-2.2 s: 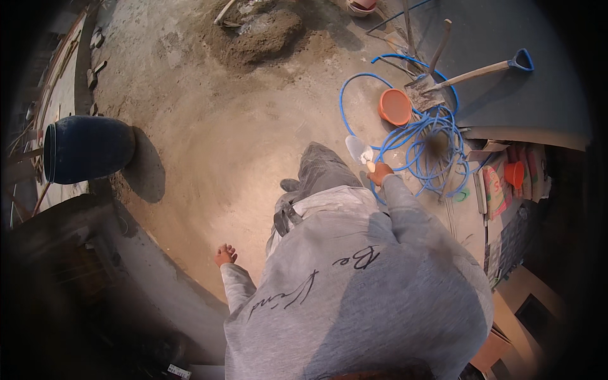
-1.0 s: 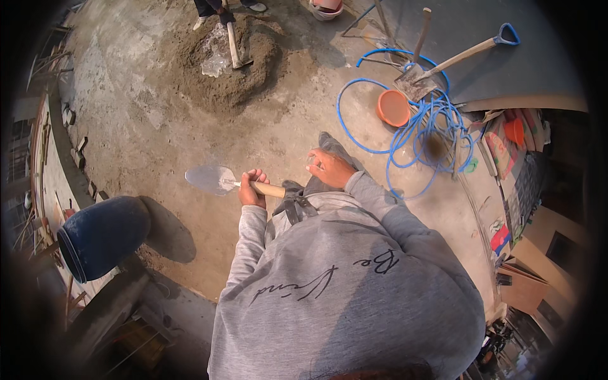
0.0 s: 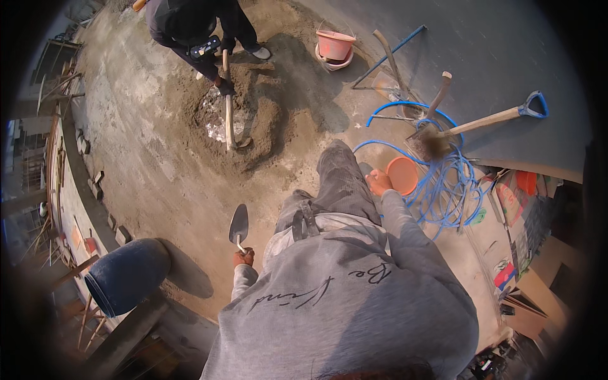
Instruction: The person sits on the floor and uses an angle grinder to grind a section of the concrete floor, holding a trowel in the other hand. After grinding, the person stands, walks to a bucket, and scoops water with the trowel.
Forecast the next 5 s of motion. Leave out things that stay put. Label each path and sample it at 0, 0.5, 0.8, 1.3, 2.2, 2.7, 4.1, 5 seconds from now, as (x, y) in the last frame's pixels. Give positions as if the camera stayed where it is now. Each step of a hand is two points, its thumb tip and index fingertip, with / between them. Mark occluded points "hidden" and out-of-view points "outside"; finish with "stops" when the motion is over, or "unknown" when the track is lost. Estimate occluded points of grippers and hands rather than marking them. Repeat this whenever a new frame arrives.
metal trowel with wooden handle: (239, 231) (281, 260) (289, 263) (278, 220) (218, 246) (171, 293) (110, 316) (107, 295)
orange bucket with wire handle: (334, 45) (334, 45) (339, 50) (330, 72) (214, 244) (183, 247) (75, 272) (120, 286)
left hand: (251, 252)/(251, 250) (289, 263)/(289, 265) (306, 256)/(306, 259) (301, 227)/(298, 228) (225, 247)/(223, 245) (177, 283)/(179, 280) (107, 304)/(108, 306) (106, 292)/(106, 294)
right hand: (367, 175)/(371, 172) (348, 66)/(351, 70) (346, 42)/(349, 52) (350, 69)/(350, 69) (202, 233)/(212, 233) (171, 241)/(169, 237) (63, 260)/(61, 260) (114, 292)/(117, 294)

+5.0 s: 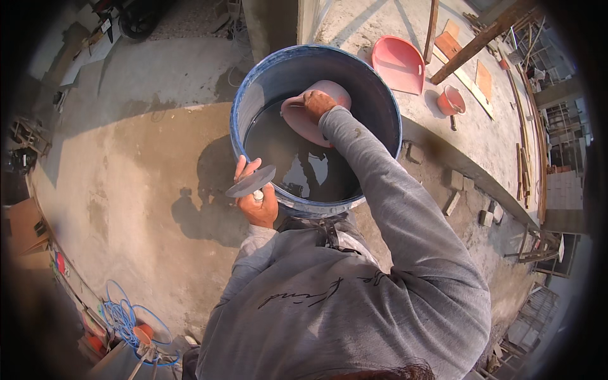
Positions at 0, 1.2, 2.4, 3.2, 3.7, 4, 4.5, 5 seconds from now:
metal trowel with wooden handle: (253, 184) (251, 187) (267, 207) (244, 203) (217, 183) (212, 186) (411, 94) (372, 81)
orange bucket with wire handle: (315, 112) (310, 137) (302, 144) (296, 117) (465, 156) (487, 197) (458, 200) (453, 151)
large blue plastic barrel: (315, 133) (313, 131) (316, 135) (305, 155) (291, 136) (295, 140) (295, 140) (300, 149)
left hand: (267, 181)/(266, 172) (263, 181)/(264, 170) (270, 175)/(259, 165) (255, 182)/(254, 172) (244, 183)/(245, 170) (258, 170)/(249, 150) (411, 96)/(415, 114) (388, 94)/(379, 89)
right hand: (311, 106)/(307, 99) (302, 122)/(305, 121) (279, 175)/(280, 174) (305, 66)/(294, 54) (537, 141)/(541, 128) (506, 194)/(509, 189) (472, 197)/(473, 196) (465, 149)/(464, 148)

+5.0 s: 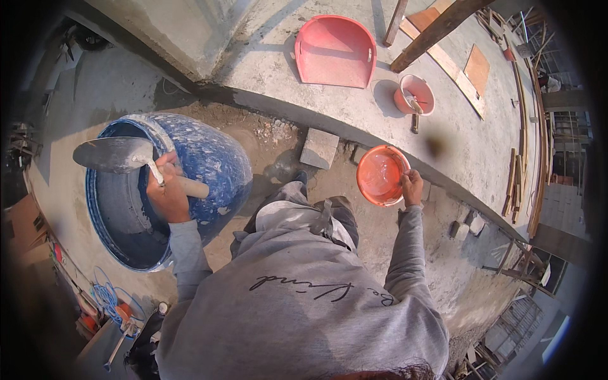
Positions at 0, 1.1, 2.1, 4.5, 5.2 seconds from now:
metal trowel with wooden handle: (141, 162) (129, 178) (148, 186) hidden (546, 95)
orange bucket with wire handle: (384, 176) (395, 115) (396, 116) (429, 144) (429, 144)
large blue plastic barrel: (169, 188) (180, 167) (181, 195) (231, 248) (231, 248)
left hand: (168, 165)/(171, 153) (144, 167)/(152, 169) (177, 168)/(183, 164) unknown
right hand: (404, 174)/(403, 172) (406, 107)/(406, 108) (393, 142)/(393, 131) unknown

